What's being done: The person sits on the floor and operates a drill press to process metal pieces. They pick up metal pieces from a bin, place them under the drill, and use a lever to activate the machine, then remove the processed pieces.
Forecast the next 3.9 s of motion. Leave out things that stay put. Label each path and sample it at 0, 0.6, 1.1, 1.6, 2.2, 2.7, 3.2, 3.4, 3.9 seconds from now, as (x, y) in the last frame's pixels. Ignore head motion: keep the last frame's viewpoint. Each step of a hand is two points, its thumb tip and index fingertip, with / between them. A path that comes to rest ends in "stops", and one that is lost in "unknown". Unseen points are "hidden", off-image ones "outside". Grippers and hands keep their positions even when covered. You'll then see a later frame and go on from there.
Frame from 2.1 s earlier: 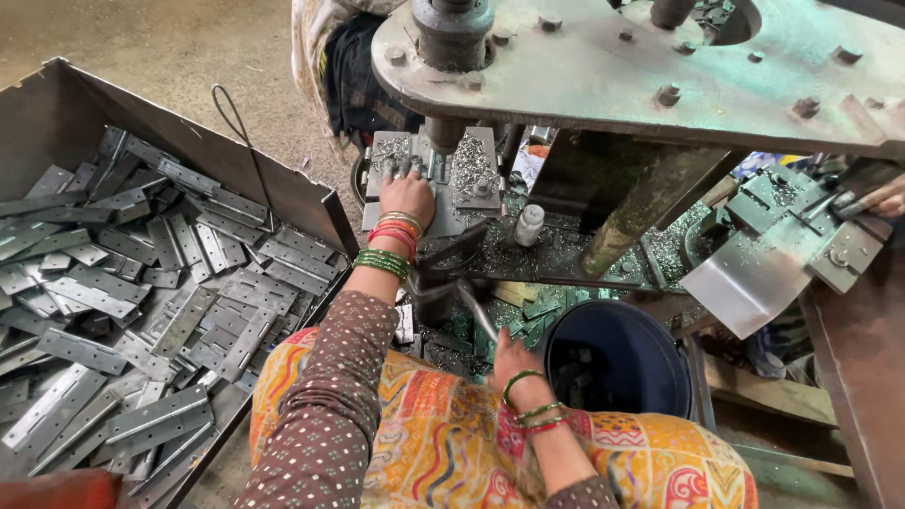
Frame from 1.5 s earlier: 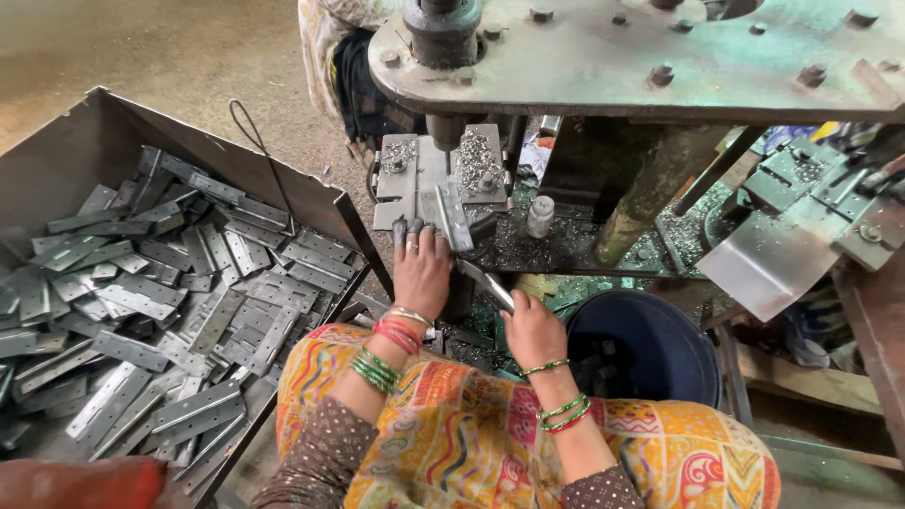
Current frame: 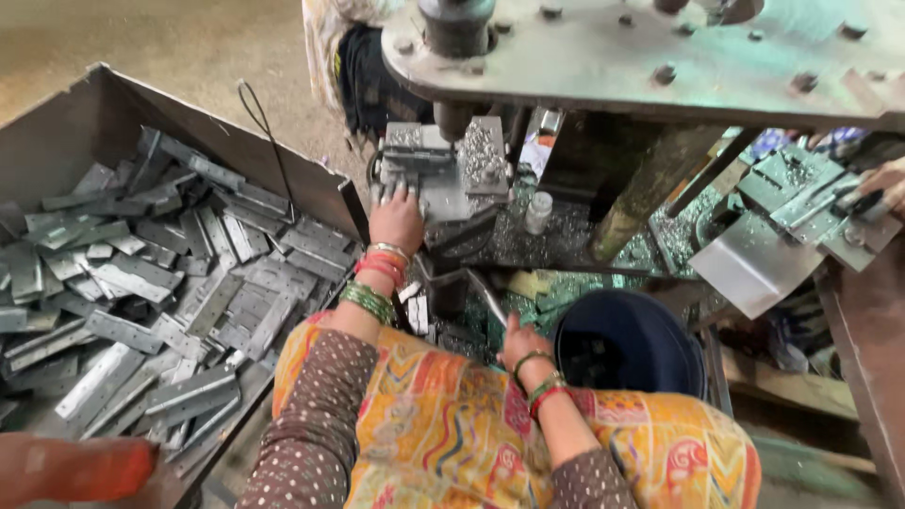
metal drill press lever: (489, 301) (486, 297) (490, 293) (488, 291) (490, 301) (492, 302) (491, 301) (492, 287) (501, 280)
steel hinge with holes: (419, 158) (415, 174) (425, 172) (438, 187) (437, 177) (439, 168) (437, 164) (442, 160) (431, 151)
left hand: (425, 216)/(414, 200) (417, 211)/(411, 203) (417, 188)/(404, 191) (436, 214)/(436, 216) (439, 212)/(438, 215) (444, 204)/(441, 209) (445, 208)/(440, 215) (441, 198)/(440, 203) (316, 238)/(325, 234)
right hand: (502, 360)/(519, 321) (497, 334)/(513, 306) (499, 329)/(513, 303) (499, 332)/(515, 299) (501, 355)/(522, 311) (499, 360)/(522, 317) (498, 354)/(521, 312) (504, 345)/(524, 303) (510, 316)/(526, 295)

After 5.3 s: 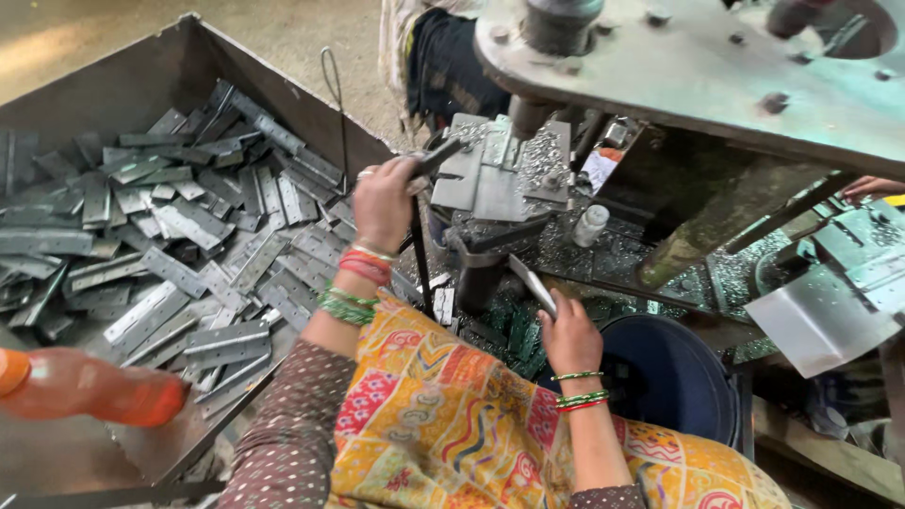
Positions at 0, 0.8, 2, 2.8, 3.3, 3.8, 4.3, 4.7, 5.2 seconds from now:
metal drill press lever: (533, 286) (531, 288) (532, 288) (530, 291) (528, 294) (523, 300) (522, 302) stops
steel hinge with holes: (433, 158) (464, 182) (494, 213) (498, 193) (500, 178) (500, 168) (500, 161) (502, 161) (502, 153)
left hand: (405, 183)/(413, 162) (435, 199)/(436, 177) (487, 243)/(480, 222) (489, 222)/(484, 217) (489, 201)/(485, 200) (489, 205)/(486, 204) (488, 198)/(488, 199) (488, 202)/(487, 203) (487, 177)/(486, 183)
right hand: (542, 313)/(554, 290) (538, 315)/(550, 294) (537, 313)/(550, 294) (539, 340)/(562, 313) (532, 347)/(558, 321) (523, 355)/(553, 329) (522, 366)/(552, 326) (520, 367)/(549, 334) (520, 367)/(551, 321)

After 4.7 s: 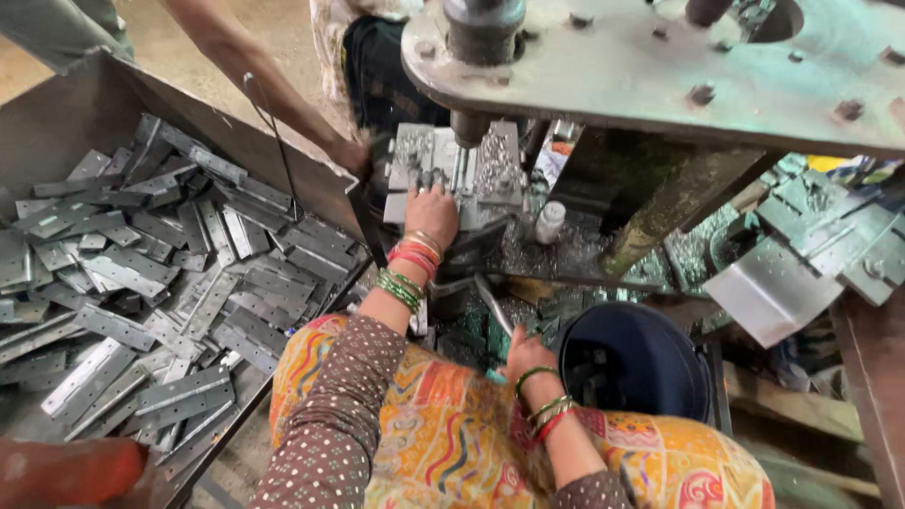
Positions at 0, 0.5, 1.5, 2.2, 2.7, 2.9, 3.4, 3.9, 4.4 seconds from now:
metal drill press lever: (493, 305) (496, 307) (498, 291) (498, 290) (501, 289) (502, 293) (493, 306) (495, 311) (502, 290)
steel hinge with holes: (454, 164) (454, 156) (453, 164) (465, 200) (441, 198) (457, 205) (443, 191) (430, 159) (430, 169)
left hand: (446, 207)/(444, 208) (441, 182)/(441, 187) (440, 188)/(439, 183) (459, 210)/(450, 206) (439, 217)/(422, 204) (458, 238)/(450, 226) (443, 216)/(438, 212) (430, 206)/(429, 195) (438, 202)/(429, 177)
right hand: (499, 367)/(523, 329) (498, 366)/(523, 317) (506, 317)/(521, 296) (507, 314)/(520, 295) (506, 313)/(520, 299) (507, 316)/(521, 299) (500, 369)/(522, 320) (503, 373)/(525, 333) (512, 334)/(528, 295)

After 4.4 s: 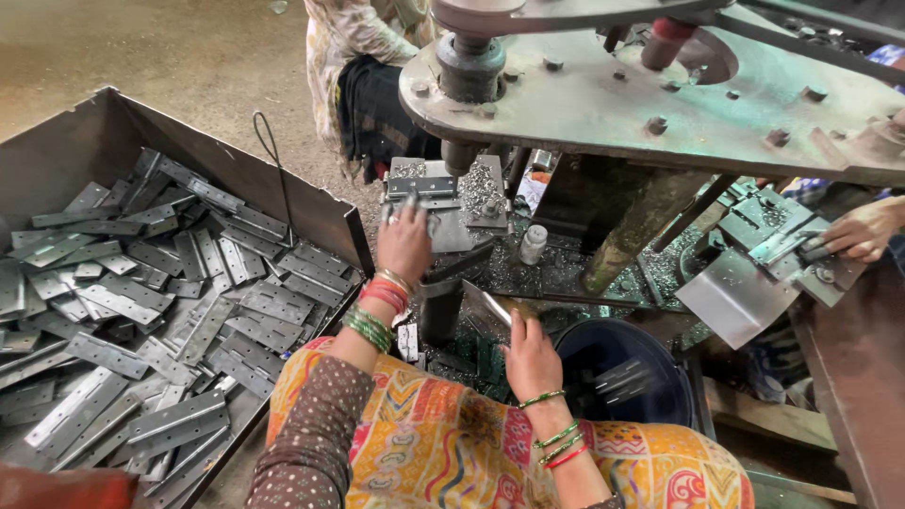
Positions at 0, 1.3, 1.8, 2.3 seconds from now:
steel hinge with holes: (423, 192) (446, 212) (445, 193) (449, 190)
left hand: (430, 223)/(422, 200) (441, 237)/(439, 238) (446, 225)/(445, 230) (444, 222)/(443, 228)
right hand: (502, 348)/(516, 309) (504, 344)/(518, 310) (499, 384)/(523, 339) (497, 371)/(524, 339)

